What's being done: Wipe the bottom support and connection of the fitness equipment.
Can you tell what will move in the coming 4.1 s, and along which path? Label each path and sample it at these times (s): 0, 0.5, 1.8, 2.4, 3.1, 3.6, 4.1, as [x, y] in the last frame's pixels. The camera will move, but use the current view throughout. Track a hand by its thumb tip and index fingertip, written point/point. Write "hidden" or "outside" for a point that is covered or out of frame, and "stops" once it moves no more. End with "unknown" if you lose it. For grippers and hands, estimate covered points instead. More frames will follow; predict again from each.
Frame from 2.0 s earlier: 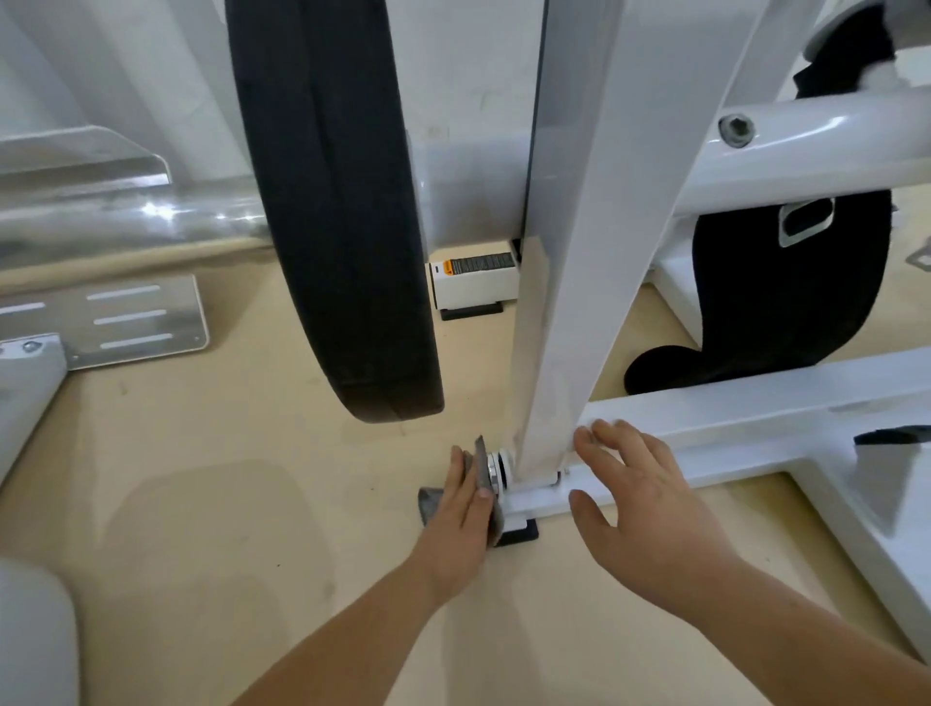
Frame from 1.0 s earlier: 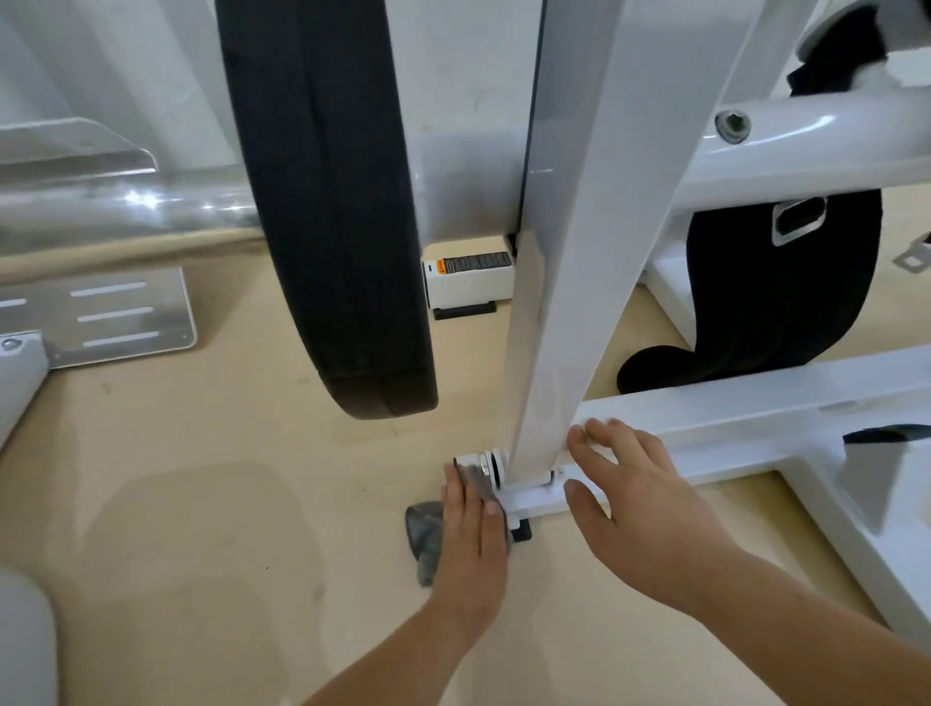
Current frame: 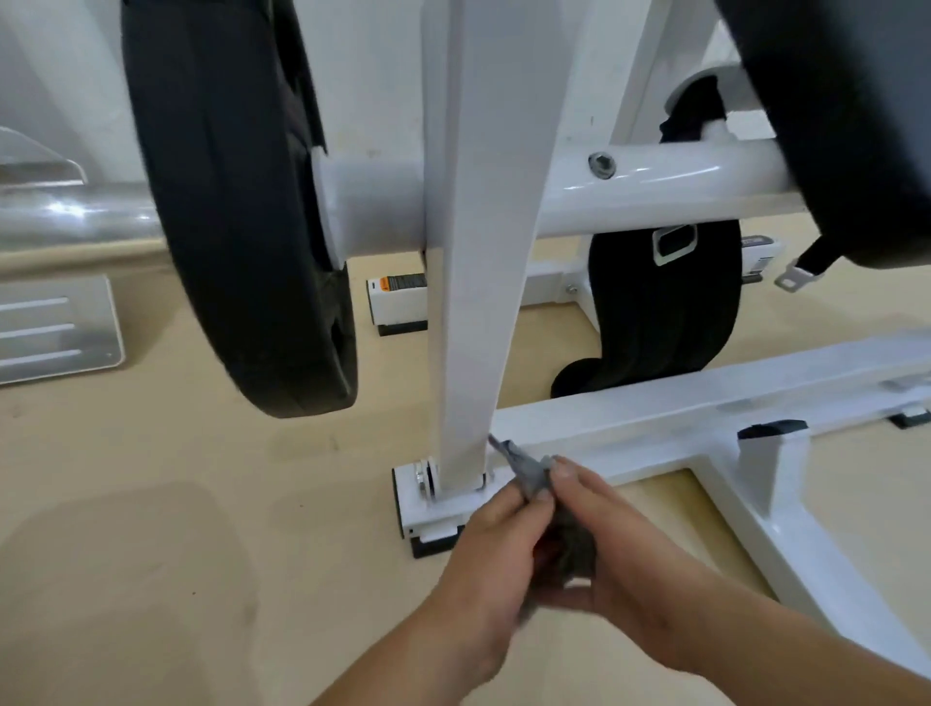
gray cleaning cloth: [560, 521] [548, 411] [596, 402] [687, 392] [762, 378] [696, 398] [619, 414]
left hand: [551, 495]/[587, 478] [491, 493]/[505, 478] [540, 466]/[563, 462] [616, 459]/[629, 468] [627, 461]/[622, 449] [573, 497]/[561, 465] [515, 524]/[527, 502]
right hand: [547, 467]/[520, 480] [511, 440]/[492, 417] [579, 451]/[576, 403] [688, 415]/[686, 375] [703, 385]/[723, 356] [628, 405]/[641, 381] [547, 432]/[547, 405]

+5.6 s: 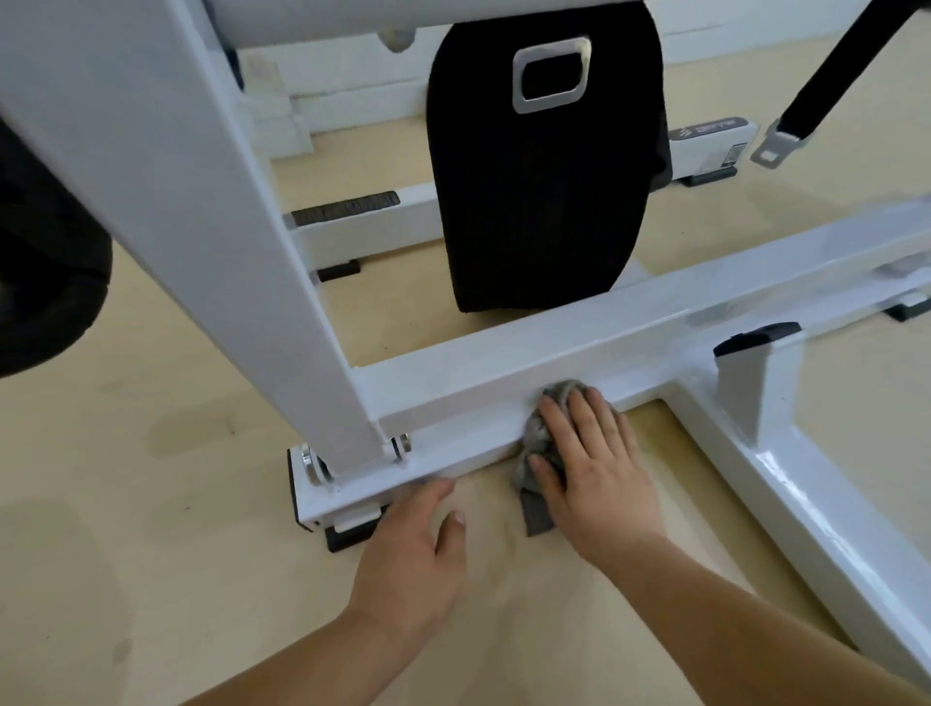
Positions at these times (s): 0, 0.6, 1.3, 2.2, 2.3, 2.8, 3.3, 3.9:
gray cleaning cloth: [541, 444] [547, 409] [595, 454] [384, 535] [409, 532] [356, 618] [683, 531] [730, 506]
left hand: [456, 504]/[452, 467] [493, 512]/[511, 488] [424, 527]/[436, 506] [296, 595]/[315, 567] [289, 597]/[309, 565] [311, 544]/[372, 567] [633, 474]/[655, 474] [804, 508]/[743, 469]
right hand: [537, 453]/[548, 397] [530, 418]/[547, 374] [572, 408]/[618, 400] [408, 491]/[452, 476] [436, 484]/[473, 472] [348, 556]/[352, 548] [812, 534]/[786, 504] [889, 537]/[838, 511]

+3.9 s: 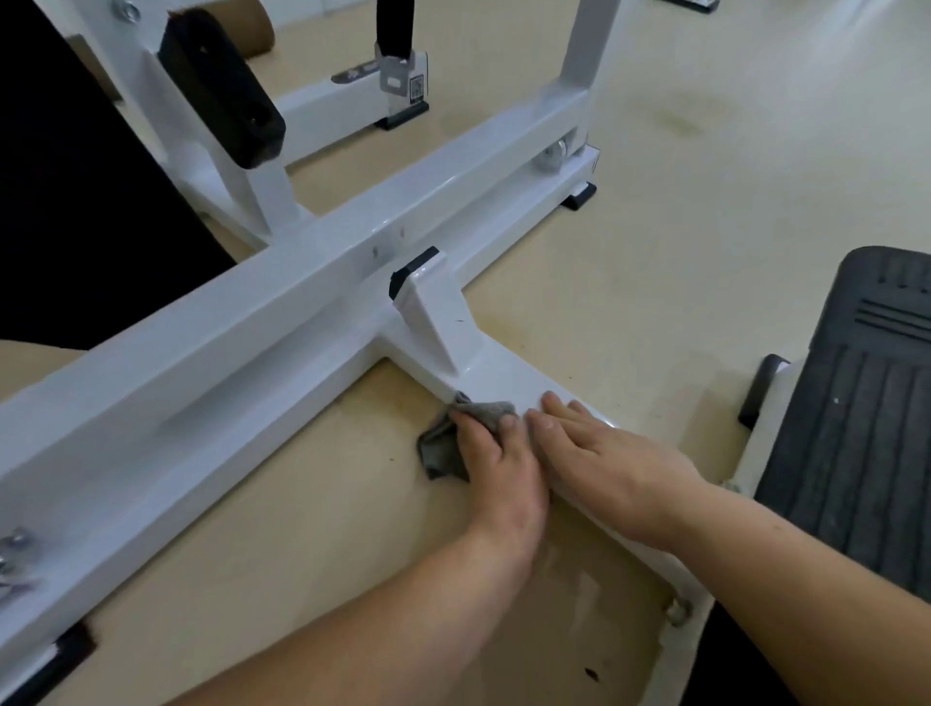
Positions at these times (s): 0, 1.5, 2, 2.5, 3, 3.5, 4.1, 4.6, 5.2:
gray cleaning cloth: [454, 437] [580, 440] [557, 417] [614, 520] [513, 662] hidden hidden hidden hidden
left hand: [502, 412]/[461, 395] [598, 463]/[582, 428] [626, 461]/[626, 413] [597, 543]/[619, 498] [487, 309]/[476, 421] unknown
right hand: [532, 418]/[515, 405] [654, 440]/[642, 409] [654, 444]/[646, 428] [654, 441]/[649, 423] [554, 379]/[555, 440] unknown

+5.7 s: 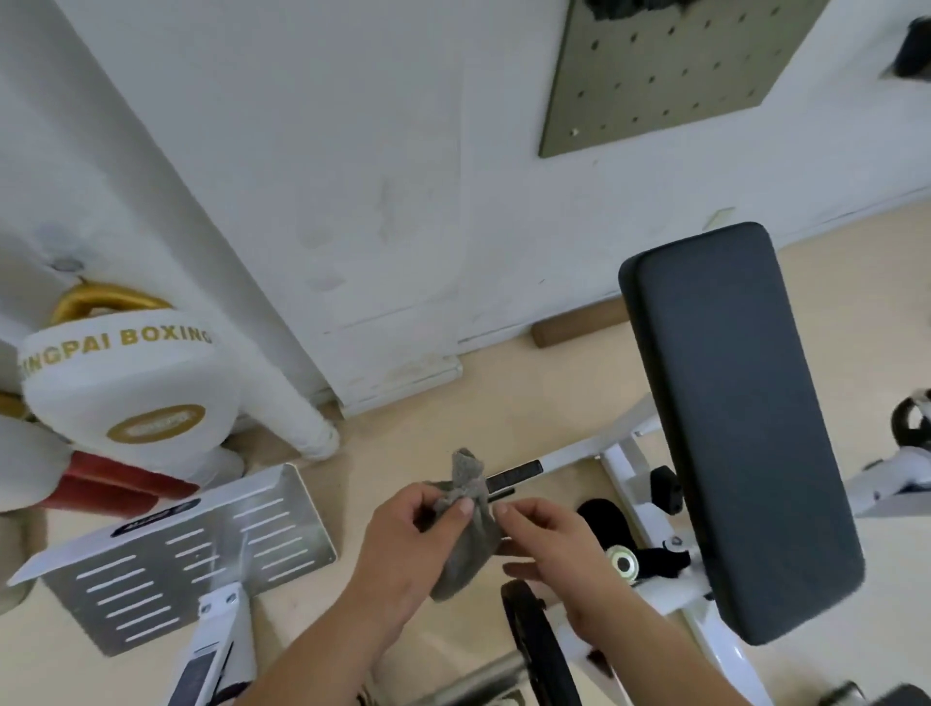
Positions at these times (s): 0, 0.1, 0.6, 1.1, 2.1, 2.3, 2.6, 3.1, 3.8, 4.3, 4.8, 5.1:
gray cleaning cloth: [468, 531] [497, 528] [559, 496] [525, 560] [536, 407] [535, 419] [566, 422] [551, 442] [567, 437] [566, 441] [566, 439] [532, 448]
left hand: [466, 496]/[458, 511] [497, 487]/[491, 508] [553, 500]/[557, 508] [574, 522]/[563, 537] [572, 398]/[567, 403] [566, 409]/[560, 413] [565, 437]/[558, 440] [566, 460]/[575, 438] [587, 454]/[593, 431] [585, 453]/[589, 435] [589, 455]/[596, 435] [548, 470]/[558, 447]
right hand: [498, 508]/[493, 520] [528, 500]/[522, 511] [586, 528]/[572, 531] [584, 557]/[571, 547] [580, 431]/[564, 435] [572, 439]/[557, 446] [578, 451]/[574, 449] [578, 458]/[578, 450] [599, 455]/[609, 455] [603, 455]/[615, 460] [600, 455]/[613, 460] [571, 454]/[565, 453]

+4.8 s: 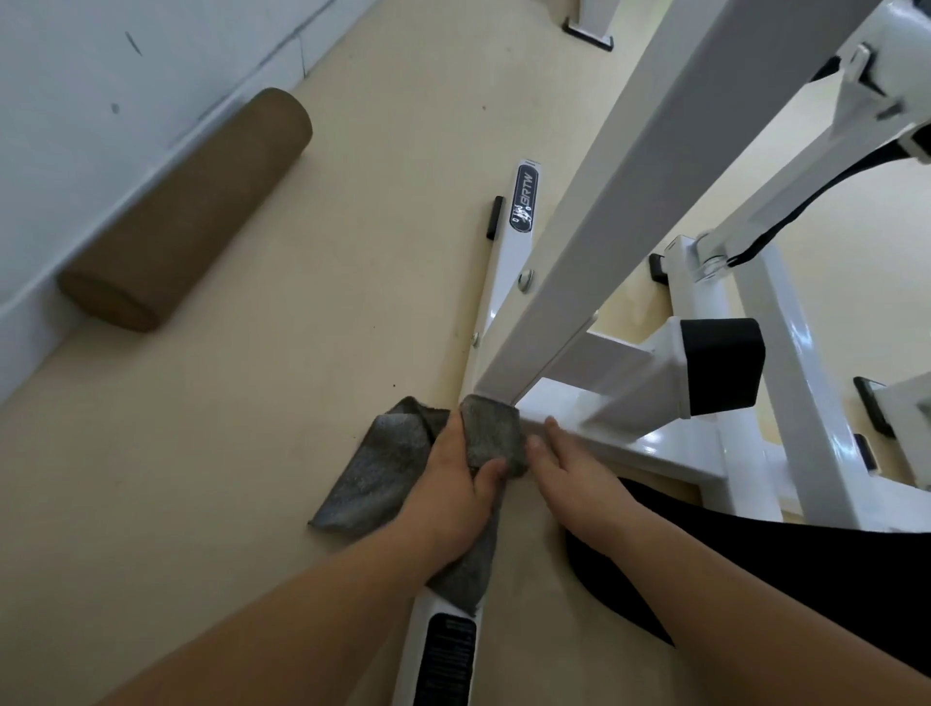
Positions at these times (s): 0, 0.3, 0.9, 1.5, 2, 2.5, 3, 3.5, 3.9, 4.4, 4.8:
gray cleaning cloth: [422, 473] [382, 605] outside [357, 684] [367, 656] [520, 613] [512, 501] [496, 471] [483, 437] [465, 517] outside
left hand: [501, 456]/[463, 401] [478, 612]/[434, 523] outside/[400, 622] [463, 631]/[437, 563] [463, 604]/[436, 540] [537, 533]/[559, 500] [464, 552]/[450, 487] [449, 563]/[414, 486] [398, 600]/[371, 525] [364, 682]/[334, 585] outside/[320, 652]
right hand: [530, 435]/[544, 414] [495, 516]/[476, 527] [475, 623]/[453, 635] [483, 604]/[462, 592] [466, 621]/[486, 542] [542, 498]/[519, 489] [528, 504]/[500, 510] [482, 474]/[496, 453] [490, 428]/[496, 417] [437, 520]/[502, 477] outside/[468, 660]

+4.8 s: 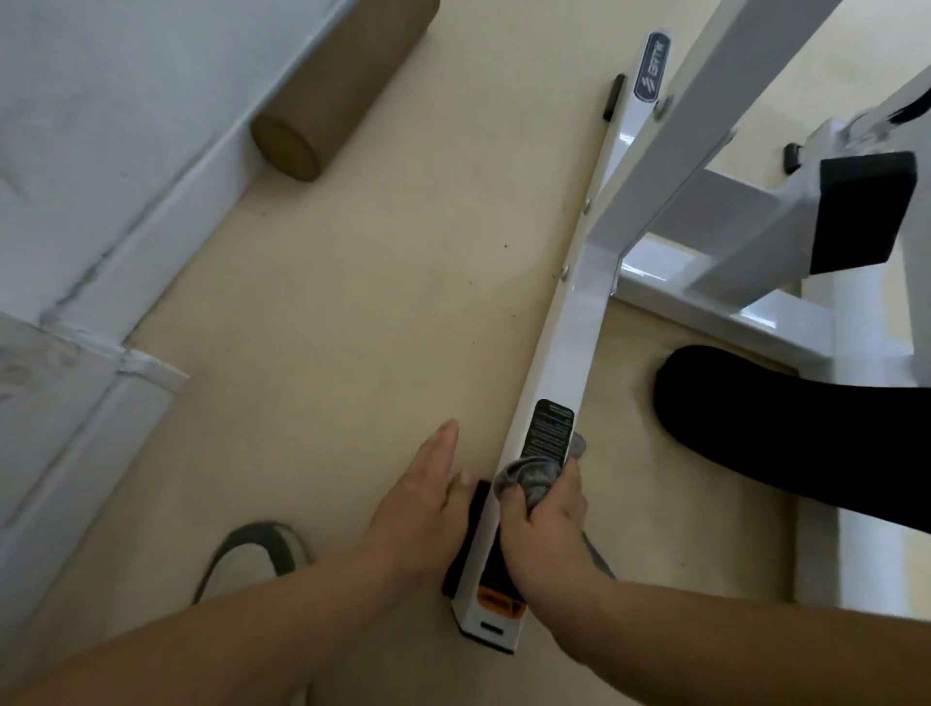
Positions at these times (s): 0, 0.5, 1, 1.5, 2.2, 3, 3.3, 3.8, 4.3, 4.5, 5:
gray cleaning cloth: [532, 479] [519, 543] [528, 542] [545, 458] [607, 306] [563, 290] [609, 188] [621, 264] [617, 262] [645, 230] [625, 215]
left hand: [463, 471]/[449, 414] [461, 485]/[443, 429] [468, 476]/[452, 421] [465, 431]/[448, 381] [508, 379]/[494, 339] [515, 254]/[537, 257] [564, 139]/[584, 160] [603, 184]/[621, 193] [614, 162]/[610, 173] [637, 131]/[633, 141] [653, 86]/[666, 123]
right hand: [509, 481]/[565, 439] [479, 551]/[525, 508] [485, 555]/[568, 487] [507, 463]/[589, 411] [559, 332]/[590, 286] [631, 184]/[616, 147] [707, 101]/outside [694, 111]/outside [691, 108]/outside [686, 109]/outside [691, 112]/outside

